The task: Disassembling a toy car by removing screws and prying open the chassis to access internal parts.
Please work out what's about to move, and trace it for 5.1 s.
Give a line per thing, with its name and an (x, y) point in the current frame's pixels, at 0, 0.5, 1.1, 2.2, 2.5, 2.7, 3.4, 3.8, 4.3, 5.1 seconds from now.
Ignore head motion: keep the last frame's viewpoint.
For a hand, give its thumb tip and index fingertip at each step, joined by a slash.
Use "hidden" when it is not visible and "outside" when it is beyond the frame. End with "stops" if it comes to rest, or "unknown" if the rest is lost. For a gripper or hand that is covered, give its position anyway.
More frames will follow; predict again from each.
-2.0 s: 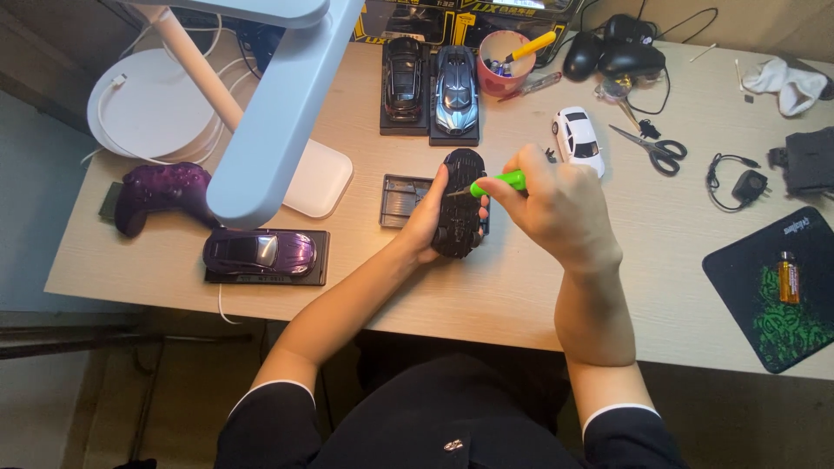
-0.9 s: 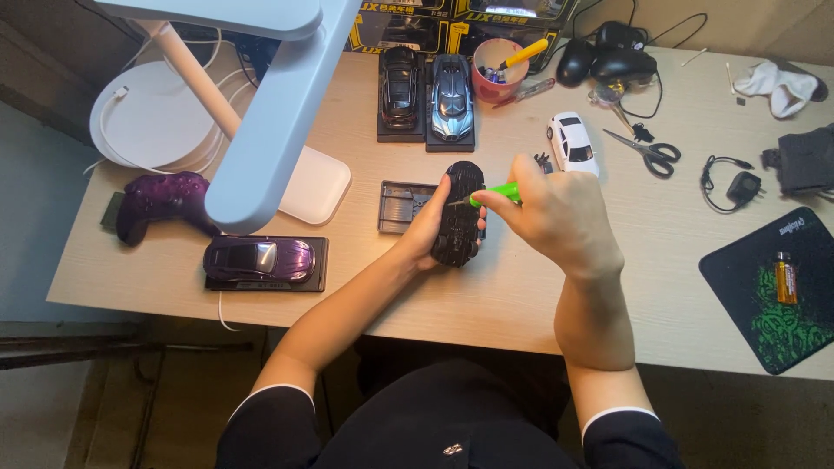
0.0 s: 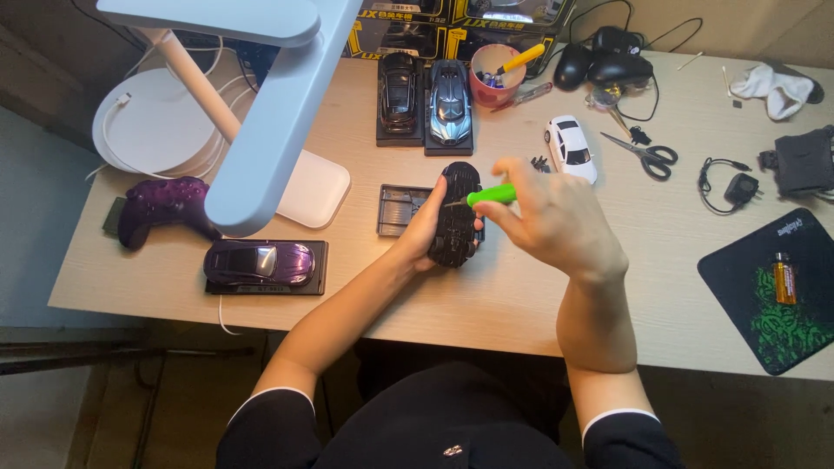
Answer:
green-handled screwdriver: (490, 195) (491, 197) (491, 196) (511, 149) (513, 151) (523, 164) (526, 167) (527, 161) (522, 161) (520, 167)
left hand: (444, 176)/(480, 206) (443, 174)/(478, 201) (442, 173)/(480, 202) (430, 172)/(478, 189) (440, 175)/(479, 192) (456, 183)/(479, 193) (460, 183)/(482, 195) (462, 184)/(480, 190) (458, 181)/(483, 193) (457, 181)/(474, 186)
right hand: (486, 205)/(503, 179) (485, 197)/(514, 190) (484, 201)/(508, 190) (519, 131)/(536, 141) (515, 146)/(540, 137) (539, 153)/(559, 154) (555, 143)/(571, 159) (549, 145)/(568, 139) (529, 155)/(559, 143) (526, 163)/(554, 158)

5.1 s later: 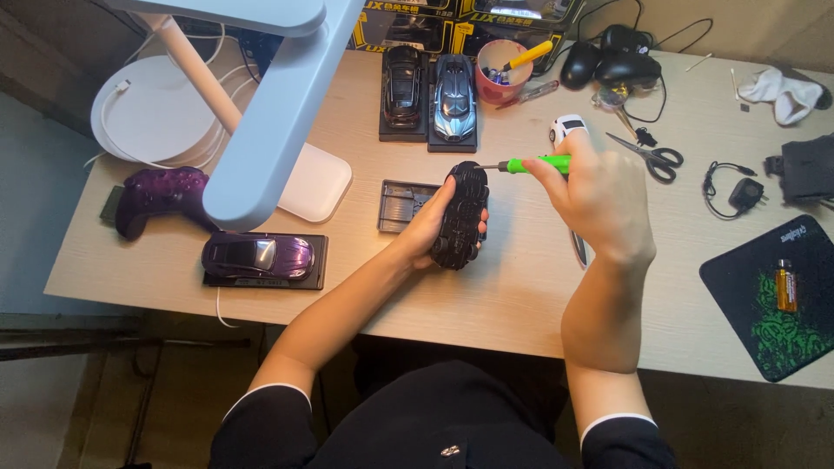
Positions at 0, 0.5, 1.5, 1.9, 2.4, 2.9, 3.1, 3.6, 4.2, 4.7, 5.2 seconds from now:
right hand: (532, 162)/(561, 157) (535, 169)/(562, 163) (531, 167)/(553, 140) (535, 161)/(558, 147) (533, 171)/(546, 151) (532, 171)/(539, 136) (530, 159)/(558, 155) (543, 149)/(576, 156) (562, 140)/(573, 137) (543, 155)/(564, 137) (547, 171)/(566, 154)

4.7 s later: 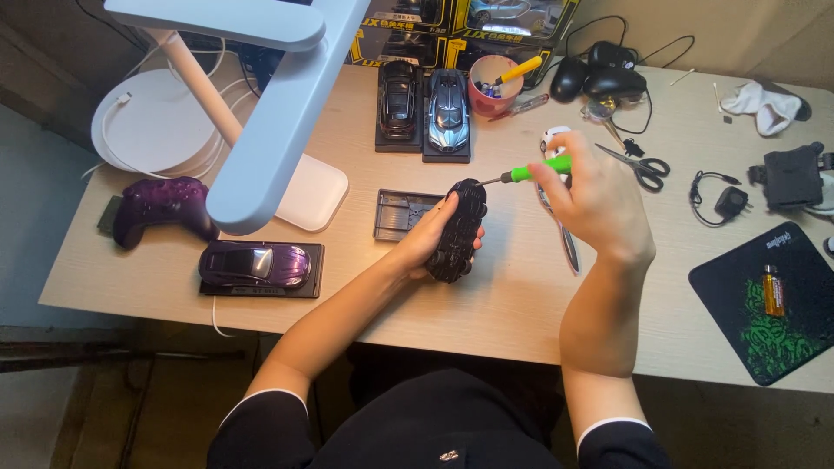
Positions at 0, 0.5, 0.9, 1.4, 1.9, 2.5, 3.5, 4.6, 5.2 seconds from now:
dark toy car with black chassis: (457, 231) (453, 223) (453, 223) (458, 230) (457, 230) (455, 229) (431, 173) (419, 115) (419, 124)
green-handled screwdriver: (526, 172) (523, 174) (518, 172) (523, 174) (522, 176) (521, 170) (582, 196) (515, 175) (515, 175)
black rectangular plastic display base: (417, 215) (417, 215) (417, 215) (417, 215) (417, 215) (417, 215) (417, 215) (445, 223) (456, 193)
left hand: (462, 194)/(474, 195) (456, 187)/(471, 192) (457, 187)/(470, 190) (464, 194)/(476, 197) (464, 193)/(476, 195) (460, 191)/(472, 195) (448, 187)/(427, 155) (396, 102)/(429, 107) (404, 100)/(436, 108)
right hand: (533, 165)/(553, 148) (538, 180)/(555, 164) (532, 175)/(550, 160) (534, 176)/(551, 163) (533, 169)/(555, 166) (536, 173)/(555, 150) (591, 197)/(604, 184) (459, 212)/(469, 183) (458, 229)/(468, 168)

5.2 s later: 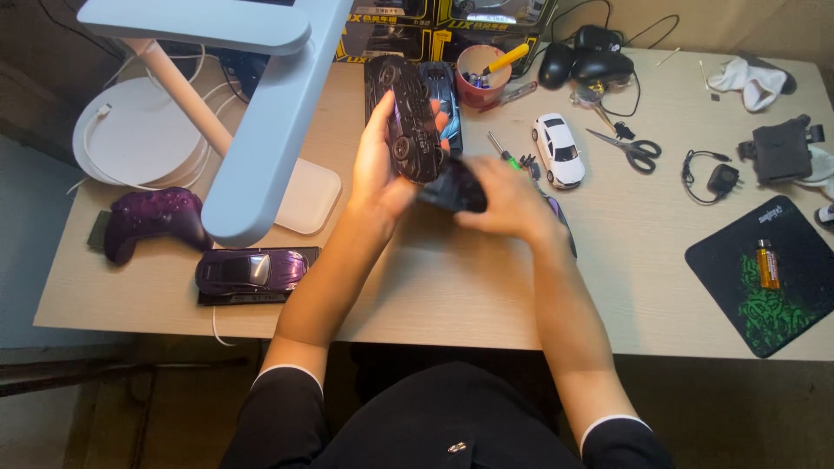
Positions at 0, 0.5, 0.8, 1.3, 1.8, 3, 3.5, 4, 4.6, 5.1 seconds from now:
dark toy car with black chassis: (409, 119) (468, 130) (479, 141) (479, 143) (472, 142) hidden hidden hidden hidden hidden
black rectangular plastic display base: (451, 186) (514, 145) (511, 149) (506, 149) (494, 154) (448, 181) stops
small screw: hidden hidden hidden hidden hidden hidden hidden (519, 141) (442, 184) (439, 188)
left hand: (393, 94)/(426, 101) (468, 134)/(455, 98) (484, 143)/(467, 104) (483, 146)/(462, 107) (480, 144)/(461, 109) (430, 161)/(459, 167) (431, 162)/(459, 166) (430, 161)/(459, 166) (420, 164)/(451, 169) (419, 164)/(452, 172)
right hand: (455, 222)/(461, 160) (538, 147)/(502, 129) (523, 151)/(496, 112) (514, 156)/(490, 135) (498, 163)/(483, 139) (523, 163)/(525, 156) (524, 160)/(524, 160) (519, 141)/(521, 141) (446, 184)/(448, 178) (443, 188)/(442, 184)

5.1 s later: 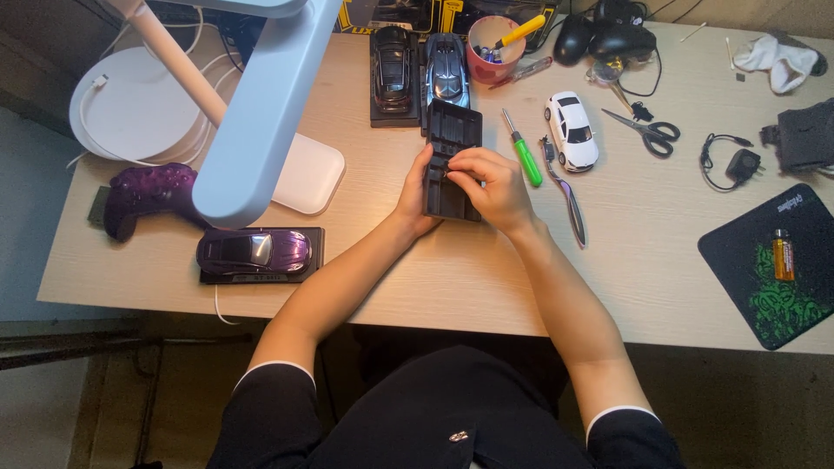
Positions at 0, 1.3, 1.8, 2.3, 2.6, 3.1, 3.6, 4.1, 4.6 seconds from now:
black rectangular plastic display base: (452, 160) (454, 161) (460, 163) (463, 168) stops
left hand: (427, 144)/(460, 153) (431, 146)/(461, 153) (441, 150)/(452, 154) (448, 152)/(459, 151) stops
right hand: (452, 169)/(450, 165) (451, 173)/(449, 176) (454, 173)/(448, 171) (456, 181)/(453, 178) (459, 191)/(452, 180) (455, 180)/(457, 175) (458, 178)/(466, 182) (458, 183)/(470, 191) (462, 184)/(467, 183)

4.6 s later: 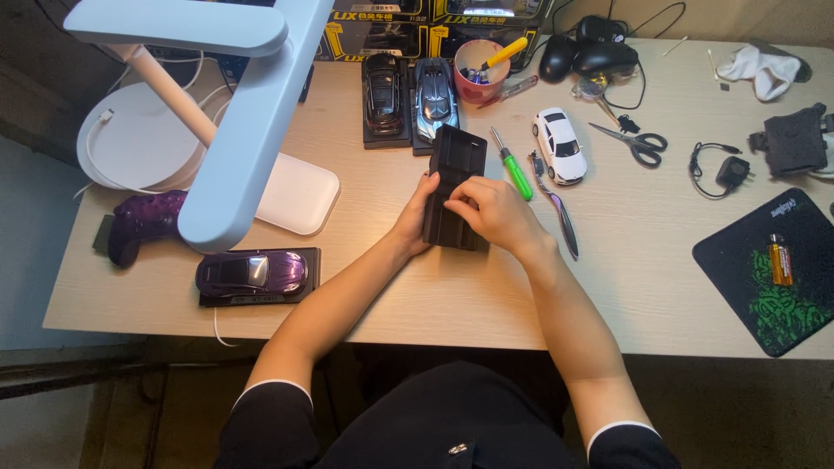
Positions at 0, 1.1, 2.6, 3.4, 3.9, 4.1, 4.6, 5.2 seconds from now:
right hand: (449, 201)/(453, 200) (443, 193)/(469, 213) (443, 206)/(444, 198) (450, 211)/(448, 206) (444, 198)/(453, 203) (449, 211)/(447, 207) (439, 198)/(454, 205) (440, 190)/(458, 203)

